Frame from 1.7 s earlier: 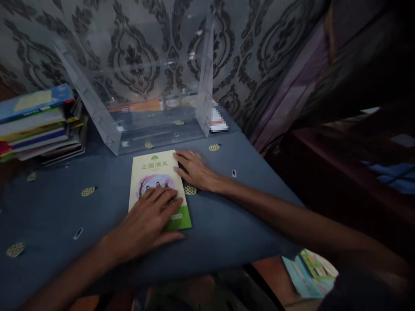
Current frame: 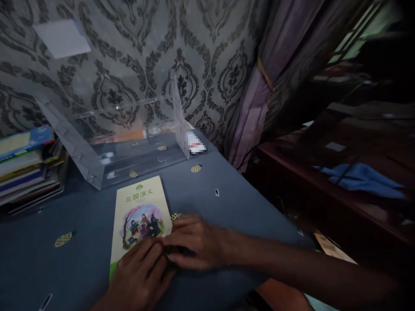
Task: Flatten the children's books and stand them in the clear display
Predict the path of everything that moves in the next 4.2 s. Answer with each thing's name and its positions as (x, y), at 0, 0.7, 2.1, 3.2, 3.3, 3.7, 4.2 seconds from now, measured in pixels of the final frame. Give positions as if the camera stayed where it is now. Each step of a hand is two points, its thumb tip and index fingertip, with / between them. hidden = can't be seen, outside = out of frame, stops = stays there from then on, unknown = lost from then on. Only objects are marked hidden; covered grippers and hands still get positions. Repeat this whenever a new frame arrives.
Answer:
cream and green illustrated book: (141, 223) (141, 223) (141, 223) (149, 217) (154, 216) (152, 213) (152, 212)
left hand: (170, 261)/(171, 259) (141, 247)/(142, 217) (140, 202)/(135, 188) (144, 217)/(146, 199) (152, 223)/(151, 203) (151, 213)/(157, 196) (133, 203)/(130, 185)
right hand: (168, 258)/(162, 247) (168, 276)/(166, 263) (154, 210)/(149, 192) unknown

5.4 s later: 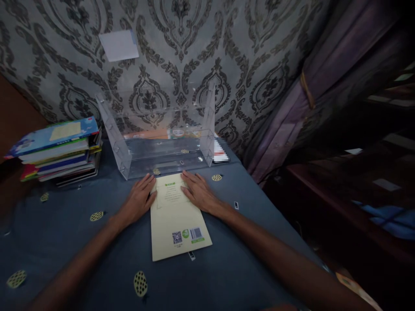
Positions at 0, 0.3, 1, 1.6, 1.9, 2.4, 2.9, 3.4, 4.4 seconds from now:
cream and green illustrated book: (177, 213) (177, 213) (177, 213) (177, 213) (177, 213) (177, 213) (177, 213) (174, 214) (165, 230)
left hand: (155, 192)/(157, 180) (172, 191)/(177, 179) (148, 190)/(156, 181) (147, 191)/(156, 181) (149, 191)/(156, 181) (152, 191)/(156, 180) (183, 191)/(187, 180) (161, 185)/(161, 180) (143, 199)/(149, 188)
right hand: (182, 187)/(178, 176) (182, 187)/(179, 176) (169, 191)/(163, 182) (157, 251)/(146, 241) (159, 284)/(147, 257) (200, 271)/(189, 241) (202, 270)/(192, 240) (198, 257)/(188, 233) (159, 272)/(155, 234)

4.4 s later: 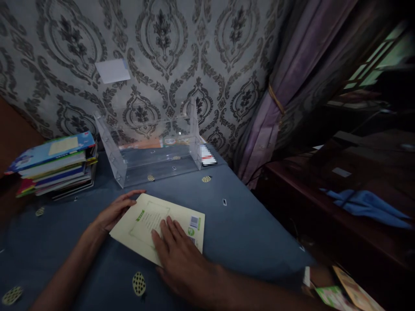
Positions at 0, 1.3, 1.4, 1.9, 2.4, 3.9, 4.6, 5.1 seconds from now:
cream and green illustrated book: (161, 227) (169, 186) (171, 187) (174, 191) (174, 190) (183, 180) (180, 163) (187, 151)
left hand: (140, 202)/(145, 192) (146, 171)/(147, 164) (149, 172)/(147, 164) (165, 198)/(154, 184) (164, 199)/(155, 185) (167, 190)/(162, 177) (166, 174)/(161, 169) (168, 164)/(164, 167)
right hand: (157, 267)/(152, 233) (190, 180)/(185, 182) (190, 179)/(186, 181) (190, 184)/(185, 179) (189, 182)/(183, 177) (196, 182)/(191, 172) (192, 163)/(188, 155) (197, 153)/(194, 148)

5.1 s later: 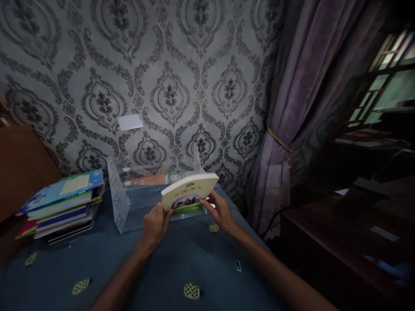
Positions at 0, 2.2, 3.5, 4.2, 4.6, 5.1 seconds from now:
cream and green illustrated book: (189, 196) (176, 136) (176, 134) (180, 136) stops
blue book with yellow text panel: (67, 188) (67, 188) (67, 188) (70, 186) (70, 186) (54, 193)
left hand: (170, 209)/(165, 211) (167, 137)/(164, 150) (151, 148)/(151, 144) (76, 180)/(75, 175) (98, 187)/(89, 184) (62, 195)/(60, 196)
right hand: (199, 200)/(197, 194) (191, 133)/(188, 134) (196, 139)/(193, 136) (173, 243)/(165, 240) (169, 250)/(164, 251) (168, 251)/(164, 251)

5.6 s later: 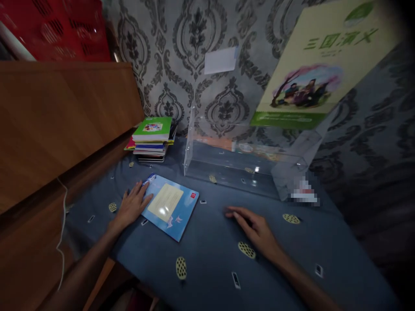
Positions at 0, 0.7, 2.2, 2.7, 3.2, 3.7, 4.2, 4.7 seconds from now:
blue book with yellow text panel: (164, 203) (194, 216) (226, 226) (226, 226) (226, 226) (226, 226) (241, 237) (239, 231)
left hand: (150, 194)/(148, 182) (173, 205)/(171, 195) (251, 247)/(255, 222) (266, 242)/(269, 223) (266, 264)/(277, 253) (255, 289)/(275, 280) (215, 270)/(240, 287) (207, 250)/(234, 254)
right hand: (233, 212)/(225, 208) (239, 210)/(232, 201) (277, 207)/(265, 198) (281, 204)/(269, 196) (269, 206)/(258, 199) (261, 213)/(252, 209) (295, 283)/(284, 269) (272, 287)/(268, 268)

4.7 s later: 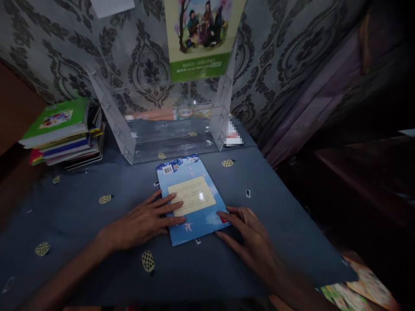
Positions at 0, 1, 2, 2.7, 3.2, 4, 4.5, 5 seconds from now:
left hand: (167, 229)/(188, 220) (162, 188)/(169, 177) (163, 172)/(164, 167) (163, 172)/(167, 165) (194, 169)/(200, 160) (212, 207)/(226, 202) (217, 229)/(234, 226) (169, 168)/(179, 162)
right hand: (221, 227)/(216, 214) (212, 207)/(209, 201) (173, 173)/(170, 165) (202, 158)/(193, 155) (203, 153)/(194, 153) (203, 154)/(194, 154) (203, 156)/(194, 155) (197, 167)/(189, 162)

